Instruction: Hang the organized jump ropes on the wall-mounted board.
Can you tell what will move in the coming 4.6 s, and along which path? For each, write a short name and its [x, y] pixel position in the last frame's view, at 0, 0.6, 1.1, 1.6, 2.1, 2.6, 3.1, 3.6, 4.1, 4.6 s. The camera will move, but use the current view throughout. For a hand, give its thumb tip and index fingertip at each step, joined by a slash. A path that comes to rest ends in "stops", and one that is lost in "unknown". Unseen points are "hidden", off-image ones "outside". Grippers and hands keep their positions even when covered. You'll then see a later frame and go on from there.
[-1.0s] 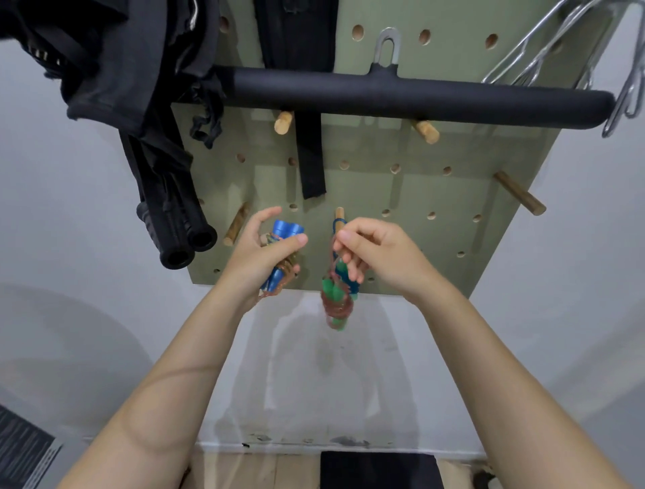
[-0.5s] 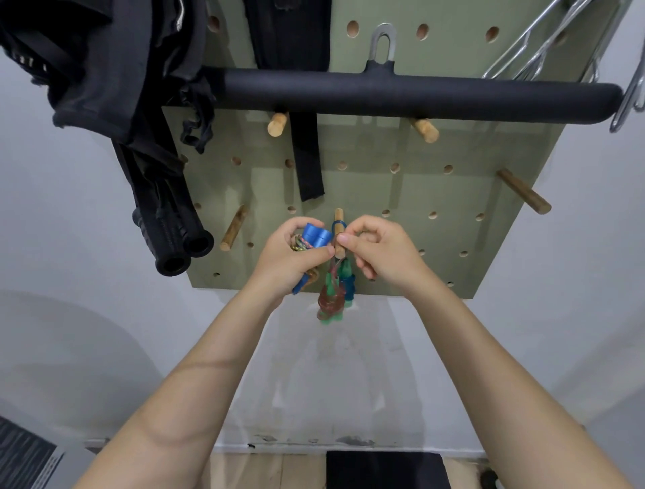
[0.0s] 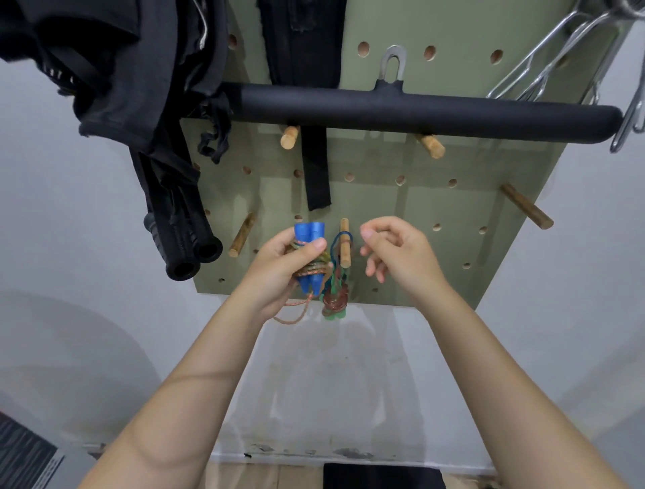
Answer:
jump rope with blue handles and orange-yellow cord: [310, 262] [313, 269] [313, 330] [337, 314] [324, 309] stops
left hand: [324, 243]/[322, 243] [308, 267]/[292, 247] [336, 273]/[334, 281] [339, 245]/[340, 251] [316, 289]/[317, 292] outside outside outside outside outside
right hand: [365, 232]/[362, 235] [370, 266]/[367, 268] [350, 272]/[352, 270] [357, 236]/[355, 237] [363, 293]/[362, 301] outside outside outside outside outside

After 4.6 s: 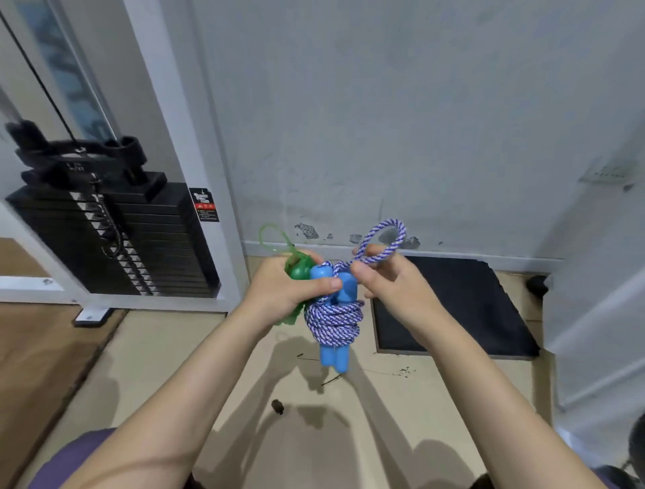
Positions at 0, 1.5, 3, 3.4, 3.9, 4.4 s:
green jump rope: [296, 277] outside outside outside outside outside
jump rope with light blue handles and purple-white cord: [334, 318] outside outside outside outside outside
left hand: [339, 286]/[325, 271] outside outside outside outside outside
right hand: [345, 267]/[350, 260] outside outside outside outside outside

